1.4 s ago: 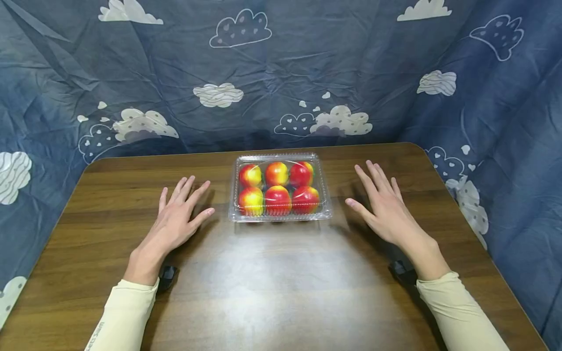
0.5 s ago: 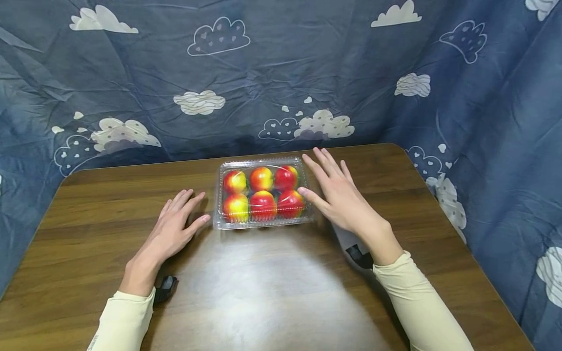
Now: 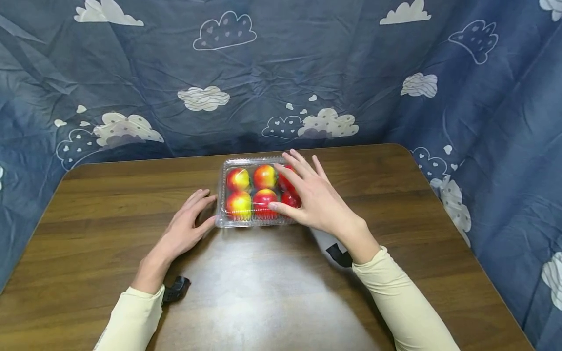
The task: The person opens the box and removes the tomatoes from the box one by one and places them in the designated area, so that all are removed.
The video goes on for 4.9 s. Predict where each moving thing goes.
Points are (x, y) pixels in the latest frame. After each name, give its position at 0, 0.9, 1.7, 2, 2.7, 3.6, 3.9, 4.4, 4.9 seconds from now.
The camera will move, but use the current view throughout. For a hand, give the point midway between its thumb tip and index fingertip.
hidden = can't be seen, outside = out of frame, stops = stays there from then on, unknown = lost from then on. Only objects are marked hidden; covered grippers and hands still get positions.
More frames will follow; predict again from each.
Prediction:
left hand: (226, 207) (229, 206) (226, 214) (225, 215) (226, 222) stops
right hand: (281, 186) (275, 200) (272, 203) stops

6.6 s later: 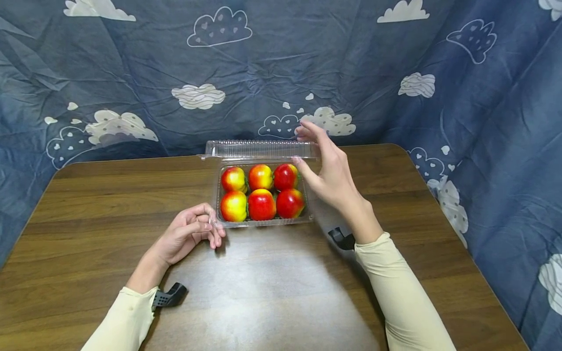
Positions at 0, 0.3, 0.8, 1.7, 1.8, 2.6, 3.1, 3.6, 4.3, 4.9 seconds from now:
clear plastic clamshell box: (262, 185) (262, 181) (262, 179) (261, 177) (261, 177) (262, 174) (263, 174) (263, 176) (263, 181) (263, 181)
right hand: (305, 142) (316, 131) (314, 135) (309, 146) (309, 145) (312, 147) (309, 151) (307, 156) stops

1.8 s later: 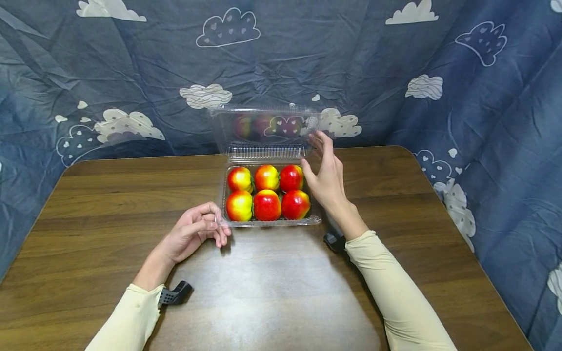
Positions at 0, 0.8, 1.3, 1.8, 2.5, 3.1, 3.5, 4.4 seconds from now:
right hand: (316, 146) (318, 148) (315, 152) (313, 157) stops

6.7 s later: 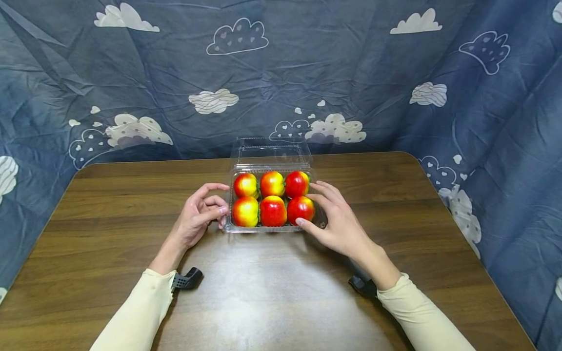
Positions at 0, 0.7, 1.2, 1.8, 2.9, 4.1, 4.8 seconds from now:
red and yellow tomato: (301, 211) (300, 210) (300, 210) (301, 209) (308, 202) (335, 184) (343, 184)
right hand: (309, 209) (310, 207) (308, 207) (310, 206) (319, 198) (347, 179) (353, 181)

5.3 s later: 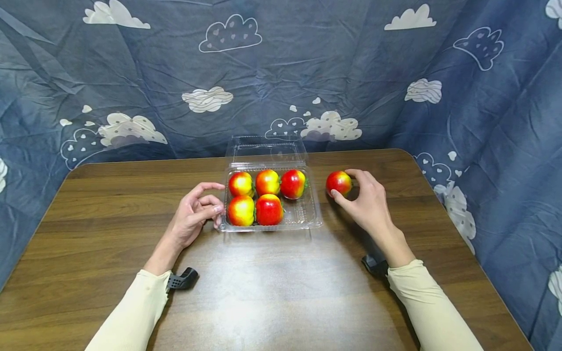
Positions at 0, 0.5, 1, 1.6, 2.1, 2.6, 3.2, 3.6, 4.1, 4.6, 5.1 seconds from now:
red and yellow tomato: (339, 184) (335, 187) (332, 188) (330, 190) (330, 190) (331, 193) (336, 191) stops
right hand: (347, 182) (341, 185) (337, 184) (335, 187) (335, 189) (334, 187) (336, 182) (335, 177) (322, 173) (305, 174) (298, 184)

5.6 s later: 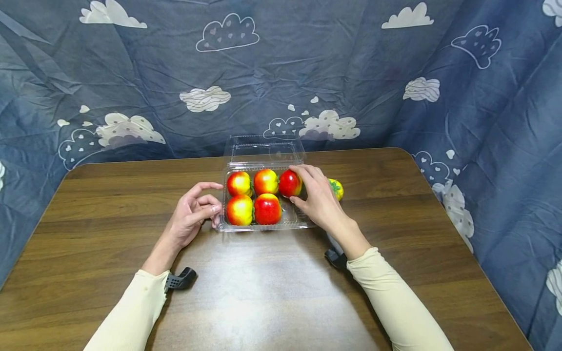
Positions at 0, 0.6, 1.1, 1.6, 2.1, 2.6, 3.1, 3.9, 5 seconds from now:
red and yellow tomato: (290, 183) (290, 185) (290, 187) (292, 189) (293, 183) (298, 173) (309, 165) (322, 166) (356, 171)
right hand: (298, 184) (298, 185) (299, 186) (299, 189) (300, 183) (304, 172) (316, 164) (327, 162) (364, 167)

